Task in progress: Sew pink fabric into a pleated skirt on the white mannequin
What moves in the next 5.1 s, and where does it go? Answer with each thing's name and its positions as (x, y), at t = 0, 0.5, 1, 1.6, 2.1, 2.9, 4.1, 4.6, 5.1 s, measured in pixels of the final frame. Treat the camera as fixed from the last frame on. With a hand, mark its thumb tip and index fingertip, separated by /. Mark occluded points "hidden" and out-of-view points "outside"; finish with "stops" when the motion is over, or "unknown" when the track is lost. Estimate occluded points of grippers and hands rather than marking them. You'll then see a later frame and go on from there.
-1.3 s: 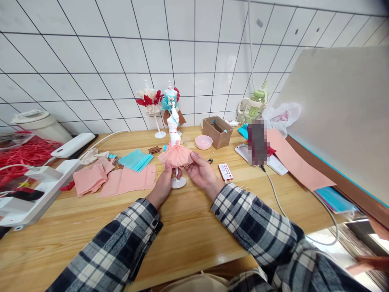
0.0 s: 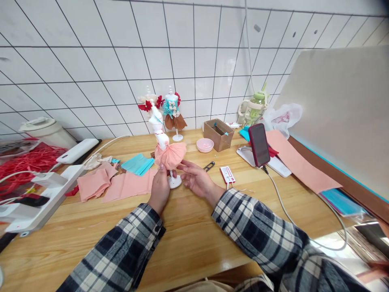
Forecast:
white mannequin with pink skirt: (167, 149) (176, 151) (170, 150) (177, 150) (181, 152) (174, 152) (191, 157) (178, 151) (170, 154)
left hand: (163, 165)/(175, 177) (170, 165)/(176, 177) (174, 168)/(177, 177) (180, 171)/(181, 177) (181, 173)/(182, 176) (179, 171)/(180, 176) (183, 179)/(184, 184) (183, 172)/(182, 180) (179, 166)/(177, 163)
right hand: (184, 169)/(183, 162) (178, 170)/(179, 171) (183, 173)/(181, 166) (191, 163)/(193, 146) (186, 163)/(185, 168) (190, 162)/(188, 165) (197, 157)/(195, 155) (189, 162)/(188, 163) (169, 195)/(173, 195)

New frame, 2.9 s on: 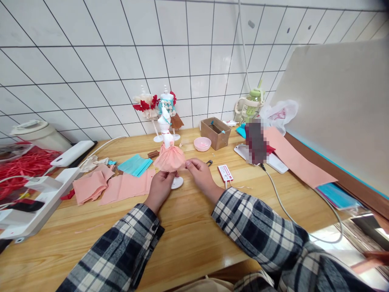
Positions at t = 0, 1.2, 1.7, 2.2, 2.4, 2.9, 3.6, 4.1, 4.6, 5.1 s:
white mannequin with pink skirt: (170, 152) (187, 156) (174, 151) (167, 154) (174, 149) stops
folded pink fabric pieces: (110, 191) (110, 191) (110, 191) (110, 191) (110, 191) (110, 191) (110, 191) (110, 191) (110, 191) (115, 177)
red and white needle packet: (226, 173) (226, 173) (226, 173) (226, 173) (226, 173) (226, 173) (218, 163) (222, 153) (220, 157) (220, 157)
left hand: (177, 171)/(178, 176) (181, 179)/(182, 183) (180, 172)/(180, 180) (176, 166)/(175, 163) (179, 161)/(176, 157) (201, 196)/(213, 192) (225, 183)/(232, 176) (226, 165)/(233, 157) (149, 193)/(158, 191) (139, 182)/(141, 185)
right hand: (188, 161)/(186, 164) (194, 156)/(192, 155) (186, 162)/(185, 163) (166, 196)/(171, 195) (157, 240)/(167, 234) (165, 253)/(173, 247) (182, 244)/(187, 242) (168, 265)/(167, 274) (157, 274)/(160, 271) (162, 216)/(167, 215)

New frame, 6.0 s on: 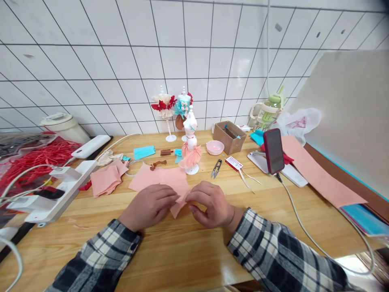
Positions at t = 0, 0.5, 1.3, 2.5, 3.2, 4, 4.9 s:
pink fabric strip: (173, 188) (178, 187) (183, 183) (190, 192) (191, 196) (189, 199) (189, 199)
left hand: (169, 202)/(178, 200) (175, 206)/(177, 194) (160, 187)/(163, 185) (187, 216)/(190, 205) (189, 230)/(191, 217) (196, 144)/(189, 122) (196, 130)/(189, 123)
right hand: (191, 207)/(186, 205) (189, 208)/(187, 207) (207, 179)/(206, 180) (206, 200)/(196, 199) (195, 180)/(193, 174) (196, 177)/(195, 176) (204, 142)/(204, 141)

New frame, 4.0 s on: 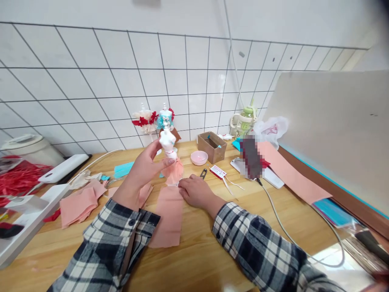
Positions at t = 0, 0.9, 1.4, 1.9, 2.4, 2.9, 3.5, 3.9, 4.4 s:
white mannequin with pink skirt: (171, 160) (172, 164) (178, 167) (173, 162) (160, 152) (169, 155) (176, 166) (173, 156) (160, 152)
left hand: (175, 158)/(169, 137) (171, 146)/(166, 139) (175, 147)/(171, 140) (170, 144)/(163, 136) (152, 136)/(146, 129) (171, 150)/(169, 143) (178, 152)/(174, 147) (174, 152)/(170, 144) (147, 138)/(149, 136)
right hand: (181, 191)/(181, 189) (181, 155)/(182, 154) (181, 156)/(187, 157) (184, 155)/(189, 144) (173, 172)/(180, 134) (170, 224)/(175, 214) (188, 196)/(191, 201) (172, 229)/(170, 218) (175, 227)/(173, 218)

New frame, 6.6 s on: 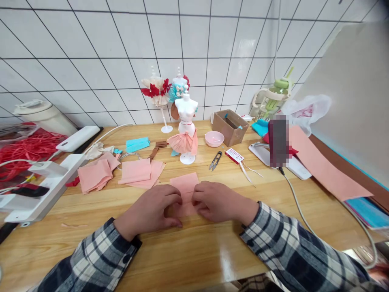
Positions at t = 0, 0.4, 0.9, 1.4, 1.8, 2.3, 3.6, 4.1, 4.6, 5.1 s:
left hand: (183, 225)/(181, 207) (180, 203)/(182, 207) (177, 196)/(182, 191) (177, 191)/(183, 180) (177, 191)/(185, 180) (184, 195)/(186, 197) (185, 193)/(186, 190) (186, 192)/(186, 194) (186, 190)/(187, 188) (185, 186)/(184, 184)
right hand: (199, 212)/(197, 207) (195, 216)/(193, 204) (195, 191)/(191, 190) (196, 184)/(192, 182) (193, 182)/(190, 178) (192, 184)/(192, 179) (196, 186)/(194, 183) (196, 195)/(196, 189) (197, 186)/(196, 188) (196, 185)/(197, 182)

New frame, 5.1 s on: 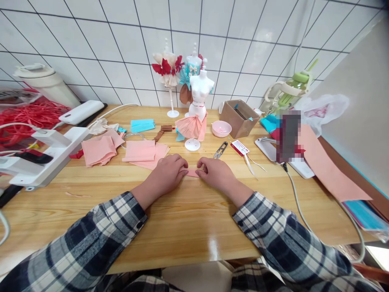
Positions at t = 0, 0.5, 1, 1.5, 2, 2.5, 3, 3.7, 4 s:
pink fabric strip: (192, 172) (191, 173) (185, 164) (185, 166) (185, 163) (191, 170) (194, 178) (167, 153) (169, 152)
black thread snips: (221, 150) (221, 150) (221, 150) (221, 150) (221, 150) (221, 150) (221, 150) (220, 155) (193, 167)
left hand: (187, 170)/(186, 169) (182, 171)/(180, 174) (189, 161)/(193, 172) (191, 166)/(197, 173) (193, 169)/(192, 170) (198, 179)/(198, 181) (199, 185)/(199, 190) (176, 157)/(176, 159) (177, 156)/(177, 159)
right hand: (199, 171)/(199, 169) (200, 174)/(198, 175) (197, 174)/(195, 175) (193, 172)/(192, 173) (193, 170)/(195, 173) (193, 171)/(192, 170) (198, 167)/(194, 163) (221, 157)/(221, 158) (196, 163)/(193, 172)

